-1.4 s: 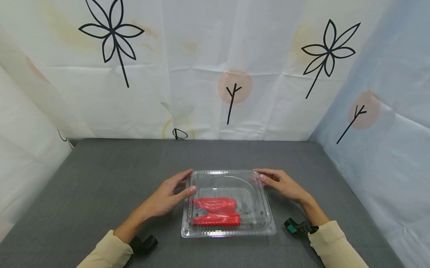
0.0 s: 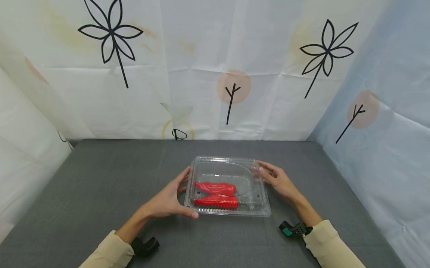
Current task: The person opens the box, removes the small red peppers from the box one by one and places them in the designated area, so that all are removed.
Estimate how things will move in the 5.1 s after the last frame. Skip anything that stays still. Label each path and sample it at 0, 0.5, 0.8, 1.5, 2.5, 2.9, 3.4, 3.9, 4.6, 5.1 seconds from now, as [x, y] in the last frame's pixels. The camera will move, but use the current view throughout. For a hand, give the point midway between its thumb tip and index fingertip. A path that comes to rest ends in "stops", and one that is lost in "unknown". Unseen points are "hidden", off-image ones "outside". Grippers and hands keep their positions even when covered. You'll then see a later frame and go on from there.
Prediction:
left hand: [192, 188] [192, 187] [192, 187] [192, 187] [190, 185] [190, 185] [188, 181] [187, 161] [189, 142] [188, 145]
right hand: [257, 166] [258, 170] [256, 173] [252, 174] [252, 173] [253, 173] [252, 173] [250, 178] [251, 181] [251, 183]

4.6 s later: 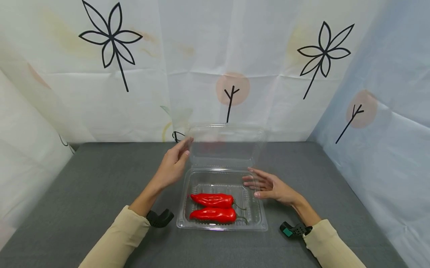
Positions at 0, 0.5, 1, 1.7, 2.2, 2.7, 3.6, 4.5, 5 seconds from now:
small red pepper: [214, 200] [214, 200] [214, 200] [214, 200] [214, 200] [214, 200] [214, 200] [218, 204] [220, 192]
left hand: [189, 144] [188, 147] [188, 154] [185, 156] [186, 156] [211, 187] [226, 202] [228, 205] [228, 193]

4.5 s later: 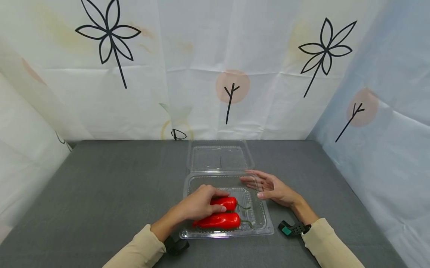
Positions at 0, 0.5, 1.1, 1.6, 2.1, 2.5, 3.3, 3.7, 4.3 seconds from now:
small red pepper: [219, 203] [221, 191] [212, 178] [179, 157] [135, 147] [112, 153] [100, 160] [96, 162] [97, 163]
left hand: [227, 204] [227, 191] [214, 176] [181, 151] [133, 136] [108, 143] [95, 156] [91, 159] [91, 158]

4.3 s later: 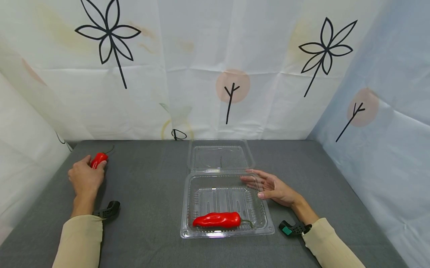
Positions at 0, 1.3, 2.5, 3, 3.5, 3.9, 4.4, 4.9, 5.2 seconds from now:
left hand: [91, 159] [92, 157] [152, 145] [182, 161] [205, 181] [217, 195] [225, 207] [228, 212] [231, 214]

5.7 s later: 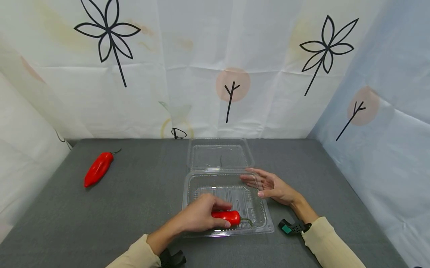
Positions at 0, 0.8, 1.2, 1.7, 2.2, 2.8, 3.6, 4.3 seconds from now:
small red pepper: [220, 218] [221, 214] [221, 206] [217, 200] [208, 187] [180, 165] [144, 157] [124, 165]
left hand: [230, 219] [230, 217] [230, 207] [224, 197] [211, 182] [180, 158] [142, 146] [123, 156]

